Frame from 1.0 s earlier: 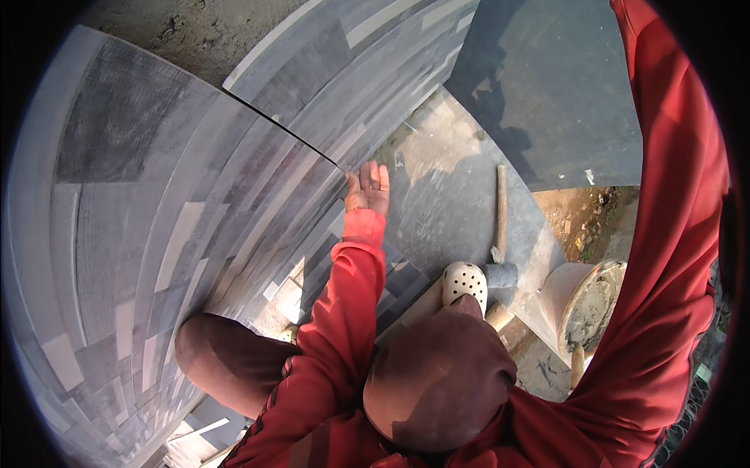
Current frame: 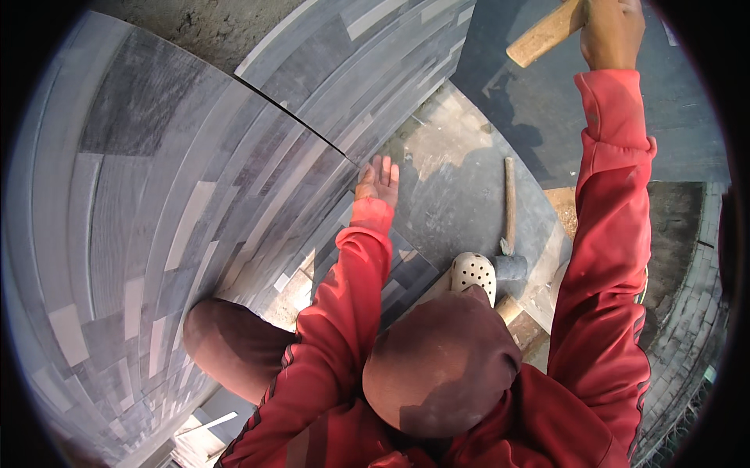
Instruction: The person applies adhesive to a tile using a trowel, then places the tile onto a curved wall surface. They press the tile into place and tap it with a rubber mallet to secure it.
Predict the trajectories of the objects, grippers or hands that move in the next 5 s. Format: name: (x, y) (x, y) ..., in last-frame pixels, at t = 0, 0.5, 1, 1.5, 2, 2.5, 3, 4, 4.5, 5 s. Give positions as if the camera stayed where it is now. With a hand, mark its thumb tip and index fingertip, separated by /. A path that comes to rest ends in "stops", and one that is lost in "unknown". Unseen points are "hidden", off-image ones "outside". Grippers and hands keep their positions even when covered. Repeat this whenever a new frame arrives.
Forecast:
small hatchet with wooden handle: hidden (464, 185) (450, 201) stops
rubber mallet with wooden handle: (509, 232) (509, 232) (509, 232) (523, 197) (550, 101) (528, 53) (523, 50) (533, 53) (551, 107) (499, 130)
left hand: (362, 165)/(366, 162) (419, 151)/(411, 143) (464, 63)/outside (442, 25)/outside (433, 16)/outside (431, 17)/outside unknown

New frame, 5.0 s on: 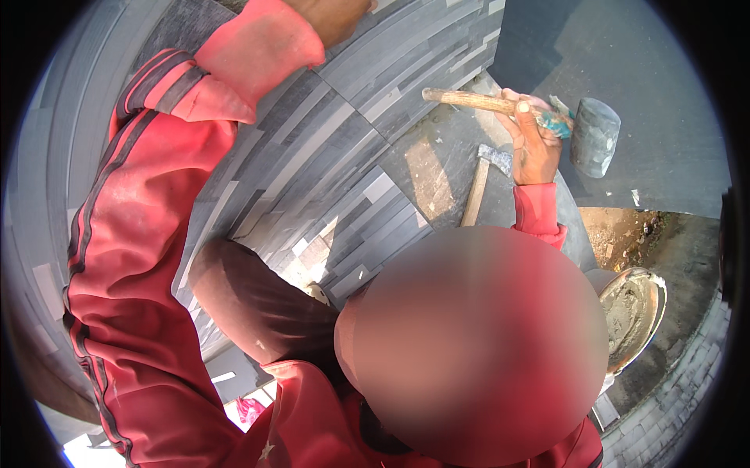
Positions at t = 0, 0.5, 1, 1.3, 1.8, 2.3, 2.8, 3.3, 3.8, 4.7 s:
rubber mallet with wooden handle: (533, 117) (456, 156) (476, 139) (503, 113) (509, 95) (534, 80) (543, 83) (548, 111) (564, 109) (609, 86)
left hand: outside (318, 10)/outside (313, 13)/(316, 1) outside outside outside outside outside outside outside
right hand: (539, 111)/(538, 103) (476, 149)/(478, 140) (494, 134)/(497, 124) (519, 110)/(521, 101) (532, 92)/(536, 80) (553, 81)/(559, 70) (547, 70)/(550, 59) (547, 93)/(554, 85) (576, 101)/(580, 96) (599, 71)/(601, 71)

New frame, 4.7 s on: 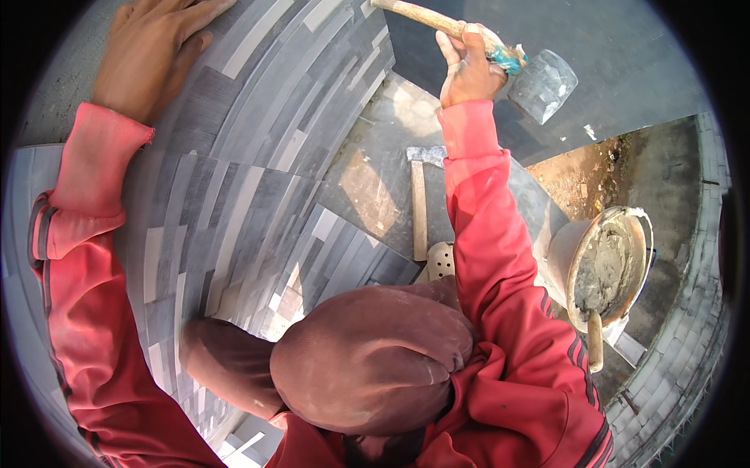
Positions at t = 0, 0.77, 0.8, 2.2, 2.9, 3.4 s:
rubber mallet with wooden handle: (483, 44) (481, 12) (476, 10) (427, 32) hidden hidden
left hand: (204, 39)/(232, 3) (184, 45)/(206, 14) (180, 46)/(202, 16) (142, 80)/(148, 72) (150, 38)/(162, 18) (132, 13)/outside
right hand: (470, 31)/(475, 29) outside outside (402, 14)/(403, 7) unknown

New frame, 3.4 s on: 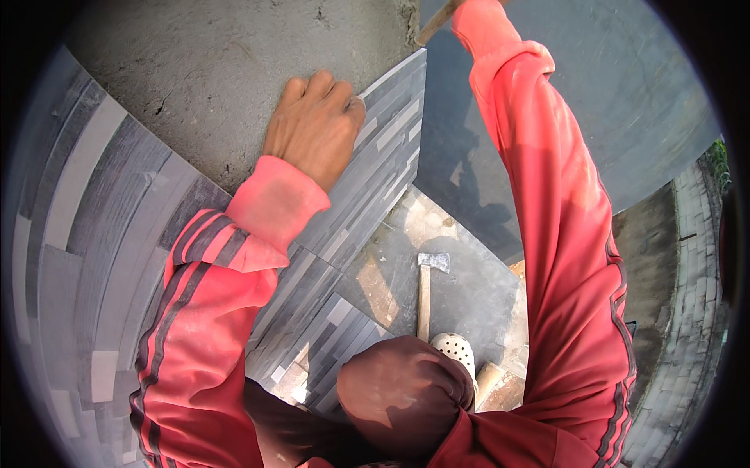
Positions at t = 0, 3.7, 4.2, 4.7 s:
rubber mallet with wooden handle: (443, 16) hidden hidden (454, 195)
left hand: (345, 120)/(349, 111) (331, 157)/(332, 156) (333, 159)/(338, 156) (342, 165)/(355, 150)

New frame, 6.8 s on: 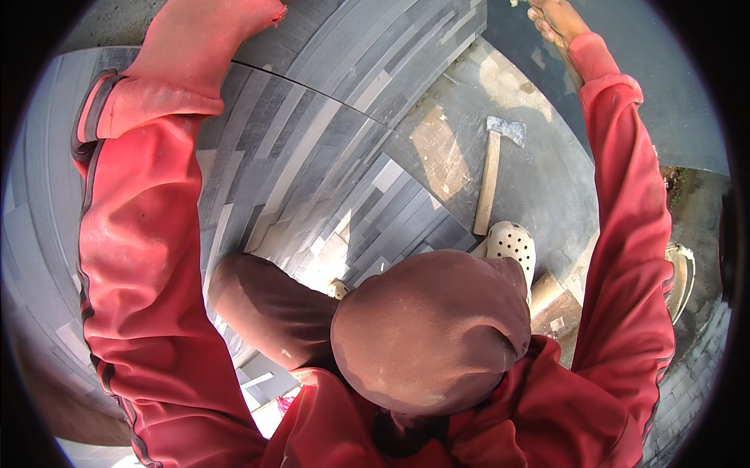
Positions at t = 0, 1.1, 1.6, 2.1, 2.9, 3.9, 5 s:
rubber mallet with wooden handle: (541, 16) outside (542, 10) (534, 142) (570, 183) hidden (468, 113)
right hand: (544, 4)/(539, 9) outside outside (535, 134)/(526, 123) (571, 177)/(567, 168) unknown

